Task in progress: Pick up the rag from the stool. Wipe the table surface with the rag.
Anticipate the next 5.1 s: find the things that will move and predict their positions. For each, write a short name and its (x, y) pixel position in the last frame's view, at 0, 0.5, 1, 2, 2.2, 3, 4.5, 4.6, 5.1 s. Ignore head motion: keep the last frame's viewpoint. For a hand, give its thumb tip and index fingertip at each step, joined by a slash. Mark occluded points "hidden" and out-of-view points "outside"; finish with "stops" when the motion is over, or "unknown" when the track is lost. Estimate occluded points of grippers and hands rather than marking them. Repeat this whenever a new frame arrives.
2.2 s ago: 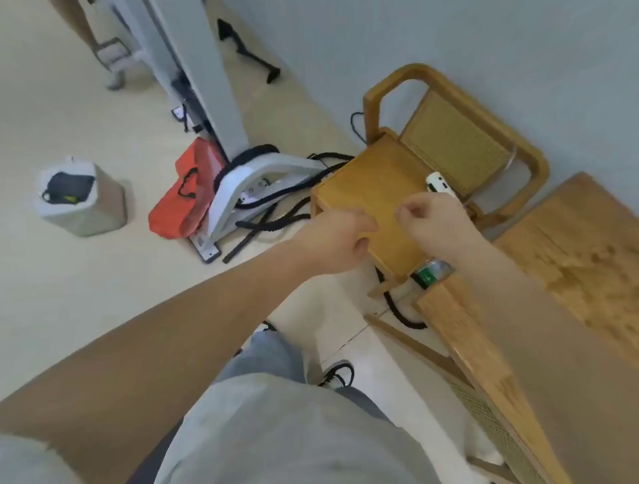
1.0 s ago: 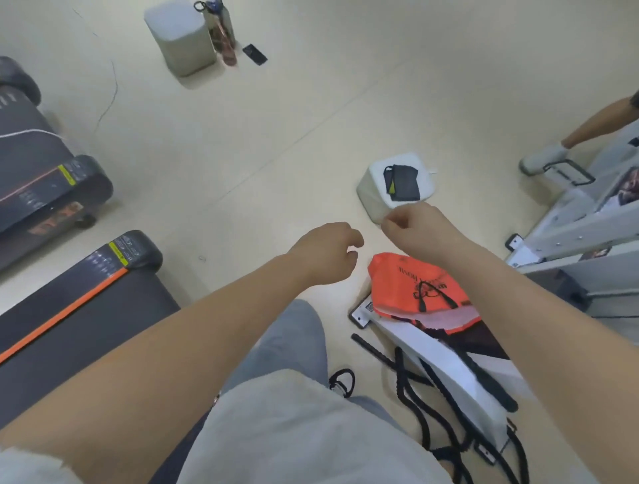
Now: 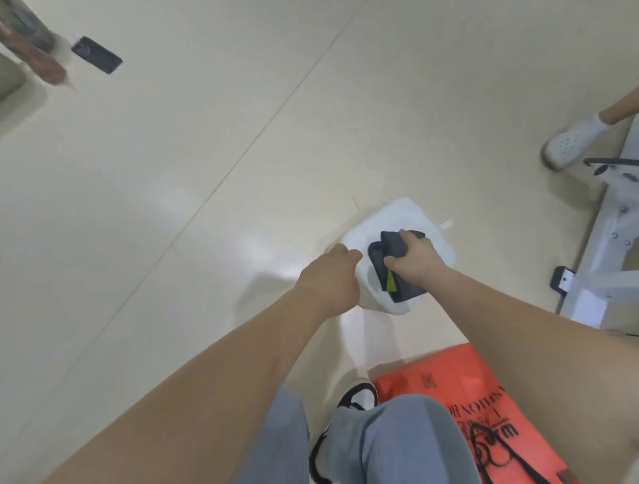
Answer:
dark gray and green rag: (398, 265) (394, 268) (364, 262) hidden hidden hidden hidden hidden hidden
left hand: (344, 279)/(354, 262) (347, 281)/(352, 261) (383, 358)/(378, 190) unknown
right hand: (389, 258)/(401, 232) (404, 264)/(406, 257) (495, 251)/(444, 239) unknown

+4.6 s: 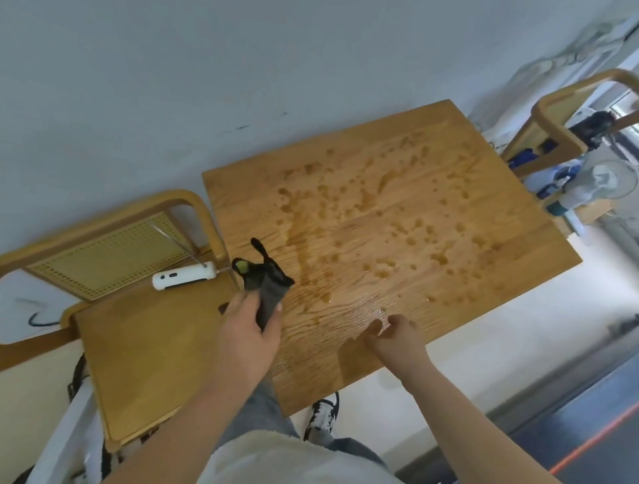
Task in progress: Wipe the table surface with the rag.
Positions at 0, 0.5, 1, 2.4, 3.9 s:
dark gray and green rag: (264, 284) (277, 302) (292, 306) (384, 320) (311, 320)
left hand: (276, 304)/(273, 302) (275, 337)/(284, 305) (301, 337)/(298, 307) (385, 344)/(399, 318) (326, 341)/(322, 308)
right hand: (367, 329)/(387, 320) (345, 370)/(402, 323) (349, 373)/(401, 324) (406, 344)/(428, 312) (390, 356)/(432, 316)

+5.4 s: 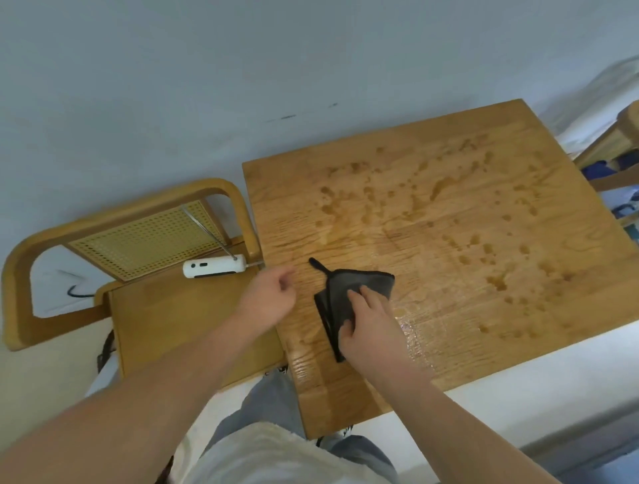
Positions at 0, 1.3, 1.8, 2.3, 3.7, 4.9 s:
dark gray and green rag: (351, 304) (316, 232) (325, 181) (313, 155) (307, 193) (318, 207)
left hand: (293, 286)/(299, 263) (278, 255)/(261, 192) (273, 253)/(262, 189) stops
right hand: (349, 320)/(353, 287) (293, 253)/(303, 225) (296, 191)/(312, 173) (291, 170)/(303, 151) (292, 213)/(297, 198) (302, 226)/(305, 210)

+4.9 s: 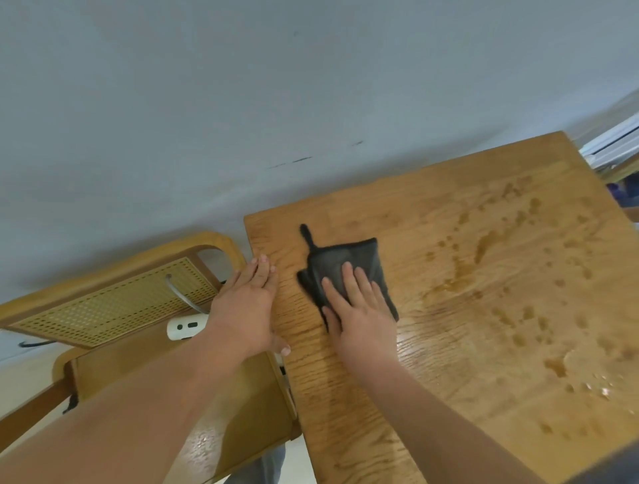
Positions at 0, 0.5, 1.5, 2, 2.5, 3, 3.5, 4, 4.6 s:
dark gray and green rag: (347, 279) (435, 282) (413, 209) (397, 245) (395, 303) (468, 393) (464, 461) (439, 463) (478, 434)
left hand: (297, 346)/(274, 257) (346, 343)/(343, 263) (346, 339)/(344, 263) (346, 338)/(343, 260) (351, 344)/(344, 265) (422, 440)/(426, 379) outside/(483, 431) outside/(455, 440) (501, 466)/(476, 416)
right hand: (330, 307)/(330, 282) (419, 301)/(420, 275) (401, 231)/(398, 209) (399, 277)/(389, 251) (378, 336)/(377, 303) (446, 427)/(450, 380) outside outside outside

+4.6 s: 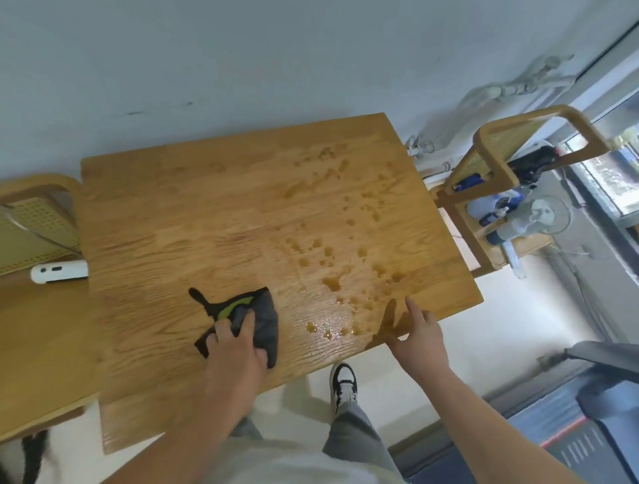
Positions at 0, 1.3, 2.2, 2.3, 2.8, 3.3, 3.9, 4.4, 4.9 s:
dark gray and green rag: (242, 325) (321, 330) (386, 314) (359, 321) (391, 285) (404, 279) (364, 297) (318, 304) (301, 296)
left hand: (255, 349)/(245, 313) (342, 340)/(318, 318) (385, 332)/(384, 305) (369, 341)/(360, 314) (389, 300)/(389, 274) (398, 292)/(406, 267) (349, 317)/(370, 293) (328, 328)/(320, 299) (293, 323)/(299, 295)
right hand: (383, 333)/(409, 300) (414, 321)/(432, 295) (430, 315)/(447, 286) (429, 312)/(449, 281) (434, 310)/(451, 272) (430, 312)/(451, 272) (412, 301)/(426, 263) (359, 309)/(382, 257) (341, 299)/(350, 244)

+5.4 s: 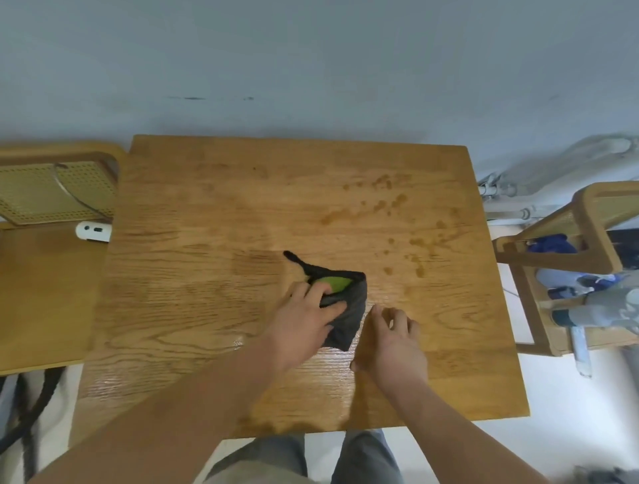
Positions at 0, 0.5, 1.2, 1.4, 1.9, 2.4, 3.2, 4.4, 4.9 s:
dark gray and green rag: (334, 304) (323, 312) (269, 296) (291, 320) (380, 330) (436, 358) (417, 292) (394, 298) (327, 259)
left hand: (331, 323)/(342, 299) (322, 330)/(330, 306) (257, 312)/(264, 288) (301, 343)/(298, 315) (392, 344)/(385, 334) (451, 362)/(436, 350) (425, 296)/(409, 289) (392, 316)/(388, 298) (328, 276)/(323, 260)
right hand: (353, 360)/(378, 301) (354, 358)/(378, 300) (354, 360)/(378, 302) (364, 358)/(378, 311) (454, 354)/(469, 326) (483, 368)/(516, 303) (483, 366)/(512, 301) (485, 302)/(472, 272) (379, 245)/(374, 235)

